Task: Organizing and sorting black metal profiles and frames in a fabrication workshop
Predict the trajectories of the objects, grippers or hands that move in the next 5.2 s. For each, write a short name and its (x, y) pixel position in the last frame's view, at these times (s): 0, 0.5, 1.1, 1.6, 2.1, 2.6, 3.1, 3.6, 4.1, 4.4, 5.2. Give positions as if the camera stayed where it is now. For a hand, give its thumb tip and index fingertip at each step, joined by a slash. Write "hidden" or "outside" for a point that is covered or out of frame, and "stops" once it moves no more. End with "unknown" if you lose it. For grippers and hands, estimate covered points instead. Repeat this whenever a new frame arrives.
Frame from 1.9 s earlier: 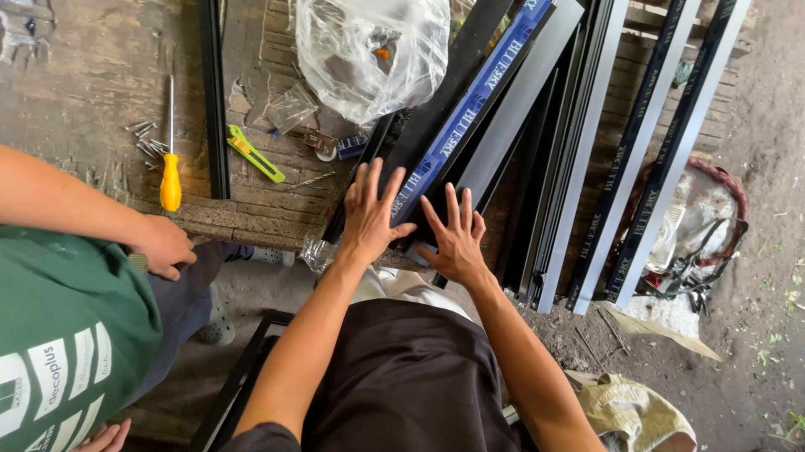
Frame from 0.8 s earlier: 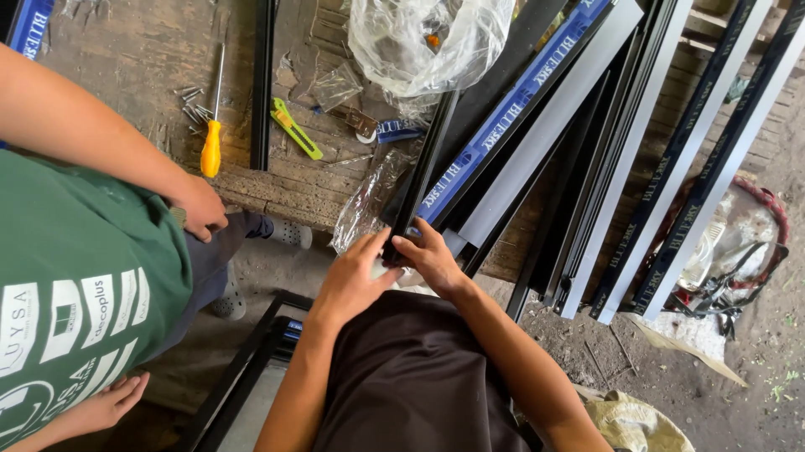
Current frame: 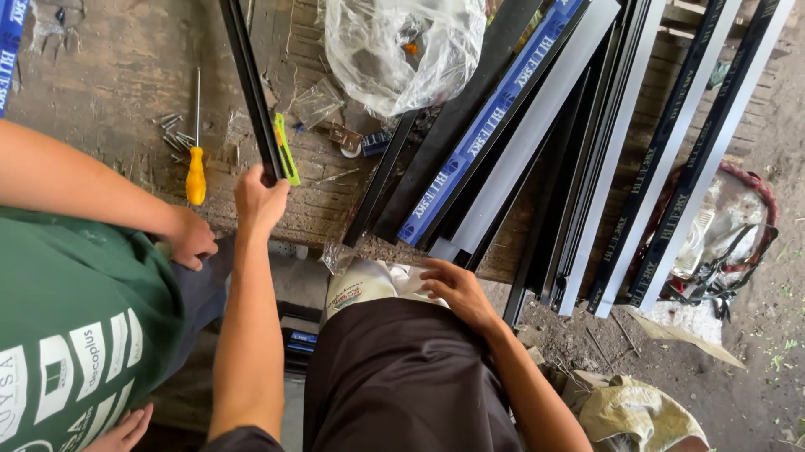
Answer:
narrow black metal profile: (245, 63) (442, 109) (479, 96) (405, 129) stops
narrow black metal profile: (396, 144) (396, 144) (396, 144) (396, 144) (396, 144) (396, 144) (380, 137) (359, 128) stops
yellow-handled screwdriver: (196, 151) (196, 151) (196, 151) (196, 151) (196, 151) (196, 151) (196, 151) (204, 149) (348, 215) (387, 247) (435, 259)
left hand: (288, 189)/(279, 178) (420, 291)/(411, 252) (376, 280)/(371, 245) (344, 293)/(349, 270) (308, 294)/(309, 268) (340, 253)/(328, 224) (361, 221)/(355, 213) (216, 176)/(191, 158) (333, 260)/(345, 245) (238, 163)/(229, 138) (202, 165)/(207, 159)
right hand: (426, 283)/(425, 261) (400, 235)/(418, 191) (408, 201)/(457, 161) (395, 246)/(402, 201) (394, 257)/(383, 233) (359, 273)/(339, 256) (389, 236)/(382, 217) (385, 264)/(378, 246) (345, 233)/(351, 199) (385, 264)/(387, 243) (434, 278)/(436, 250)

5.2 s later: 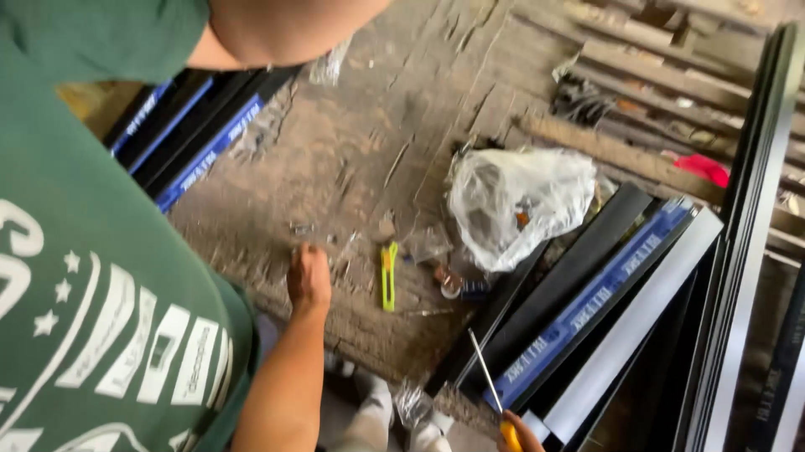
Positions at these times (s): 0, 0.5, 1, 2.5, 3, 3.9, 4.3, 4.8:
narrow black metal profile: (509, 291) (509, 291) (509, 291) (509, 291) (509, 291) (509, 291) (524, 267) (520, 276)
yellow-handled screwdriver: (504, 419) (501, 400) (526, 403) (546, 310) (601, 315) (583, 417) (544, 419) (556, 422)
small metal roller with white wheel: (448, 281) (448, 281) (444, 268) (524, 311) (573, 310) (556, 412) (522, 411) (534, 413)
translucent white plastic bag: (519, 203) (519, 203) (519, 203) (513, 233) (523, 233) (503, 214) stops
left hand: (309, 265)/(315, 261) (407, 252)/(422, 242) (440, 274)/(428, 269) (490, 344)/(486, 350) (524, 343)/(520, 327) (464, 363)/(439, 339) (461, 354)/(444, 340) (462, 346)/(455, 350)
right hand: (500, 444)/(506, 408) (493, 419)/(502, 389) (504, 415)/(511, 403) (517, 311)/(522, 299) (570, 311)/(575, 300) (557, 411)/(559, 404) (514, 416)/(520, 403) (528, 413)/(527, 405)

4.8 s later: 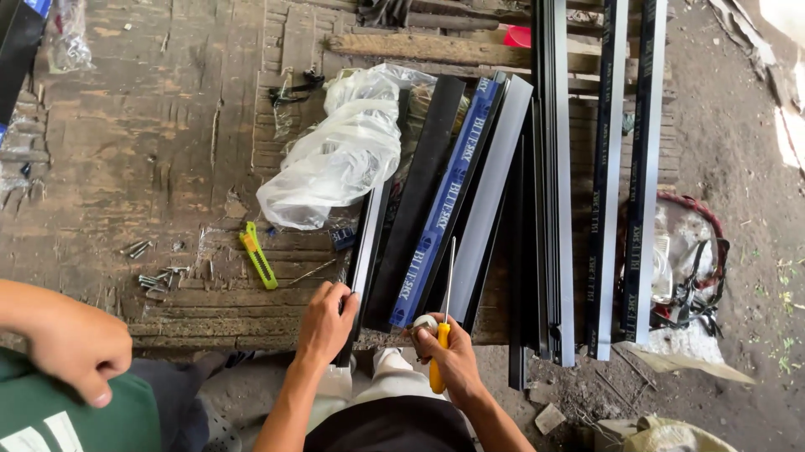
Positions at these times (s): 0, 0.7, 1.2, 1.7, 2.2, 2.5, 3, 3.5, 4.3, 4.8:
narrow black metal profile: (376, 213) (369, 221) (427, 240) (461, 216) (448, 249) (461, 243) (525, 231) (563, 242) (502, 211) (461, 203)
narrow black metal profile: (362, 226) (362, 226) (362, 226) (390, 240) (396, 242) (395, 244) (458, 234) (463, 257) (333, 193) (195, 200)
yellow-handled screwdriver: (444, 325) (405, 305) (449, 323) (451, 339) (481, 330) (504, 320) (557, 327) (590, 333) (498, 274) (454, 259)
small metal roller with white wheel: (424, 328) (385, 309) (427, 327) (442, 341) (456, 333) (488, 328) (553, 332) (565, 339) (479, 276) (440, 264)
left hand: (353, 297)/(349, 304) (359, 289)/(360, 293) (358, 298)/(330, 286) (386, 304)/(371, 289) (412, 334)/(370, 308) (393, 342)/(370, 327) (397, 368)/(384, 354) (418, 364)/(418, 369) (347, 315)/(359, 312) (252, 273)/(247, 291)
right hand: (420, 330)/(420, 323) (382, 307)/(384, 300) (422, 333)/(424, 321) (443, 346)/(454, 333) (453, 339)/(454, 325) (499, 334)/(489, 311) (561, 339)/(555, 312) (578, 348)/(570, 324) (476, 283)/(484, 271) (432, 265)/(445, 255)

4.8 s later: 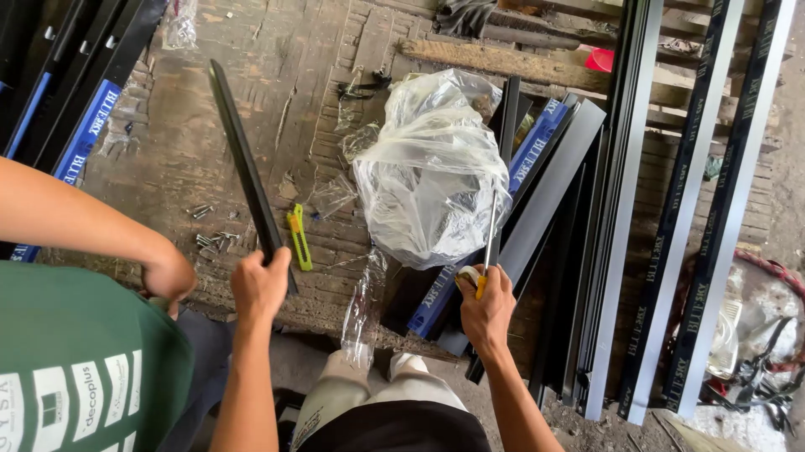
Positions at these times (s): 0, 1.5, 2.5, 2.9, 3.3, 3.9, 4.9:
narrow black metal profile: (497, 220) (455, 205) (455, 205) (495, 215) (472, 95) stops
narrow black metal profile: (249, 173) (165, 107) (182, 105) (217, 113) stops
yellow-handled screwdriver: (483, 276) (301, 268) (282, 240) stops
small metal roller with white wheel: (468, 279) (289, 271) (266, 281) stops
translucent white plastic bag: (431, 173) (431, 173) (431, 173) (431, 173) (436, 153) (423, 170) (423, 170)
wide black profile with blue film: (545, 207) (545, 207) (545, 207) (545, 207) (545, 207) (546, 227) (518, 263)
left hand: (287, 250)/(280, 266) (280, 276)/(301, 273) (152, 248)/(153, 236) (202, 247)/(199, 234) (453, 240)/(451, 225) (461, 320)/(462, 305) (488, 345)/(509, 311)
right hand: (458, 277)/(474, 270) (286, 282)/(289, 261) (411, 369)/(410, 347) (470, 363)/(482, 342) (432, 314)/(432, 283) (501, 326)/(518, 289) (469, 406)/(444, 383)

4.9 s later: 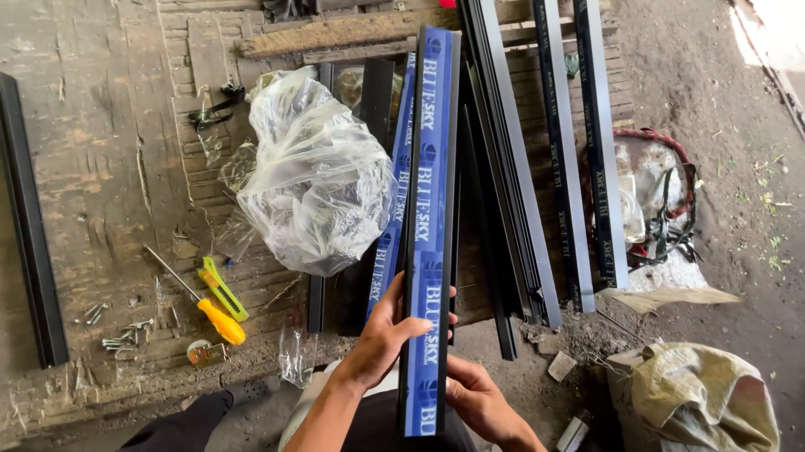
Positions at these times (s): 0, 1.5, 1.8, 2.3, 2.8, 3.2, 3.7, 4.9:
translucent white plastic bag: (314, 176) (314, 176) (314, 176) (314, 176) (314, 176) (314, 176) (314, 176) (258, 159)
wide black profile with blue film: (430, 232) (453, 269) (452, 275) (452, 284) (454, 280) (454, 285) (473, 278) (456, 212)
left hand: (431, 322)/(440, 280) (341, 347)/(312, 288) (331, 344)/(310, 293) (311, 341)/(294, 292) (330, 349)/(309, 301) (323, 348)/(300, 304) (326, 352)/(307, 306) (303, 217)/(285, 196)
right hand: (440, 381)/(413, 368) (447, 283)/(462, 287) (443, 288)/(450, 286) (426, 304)/(440, 306) (442, 297)/(447, 298) (435, 298)/(445, 303) (439, 306)/(443, 289) (456, 252)/(473, 222)

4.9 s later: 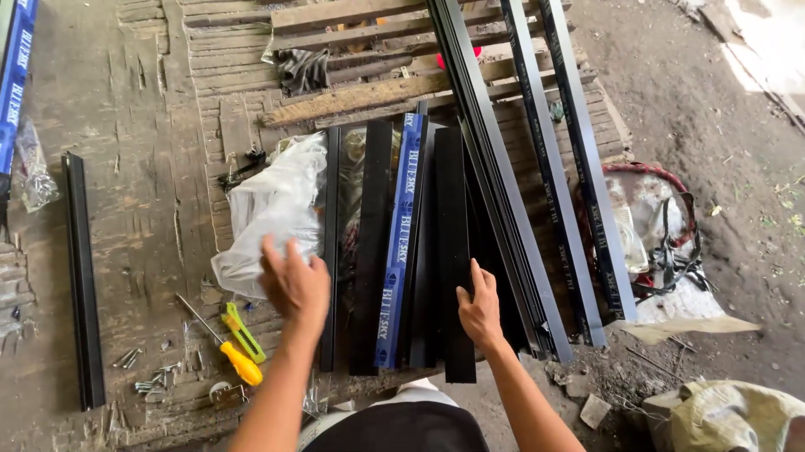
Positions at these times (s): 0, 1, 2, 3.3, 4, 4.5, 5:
wide black profile with blue film: (454, 251) (451, 240) (451, 240) (452, 218) (215, 249) outside outside
wide black profile with blue film: (371, 247) (369, 274) (478, 269) (361, 235) stops
black profile with blue BLUESKY strip: (400, 241) (400, 241) (400, 241) (425, 232) (403, 252) (405, 242) (405, 242)
left hand: (314, 262)/(298, 244) (354, 334)/(388, 317) (393, 428)/(351, 365) (428, 315)/(410, 314) (375, 333)/(377, 315) (55, 429)/(32, 387) (78, 394)/(30, 383)
right hand: (460, 289)/(474, 260) (453, 327)/(444, 299) (486, 286)/(463, 246) (447, 342)/(477, 286) unknown

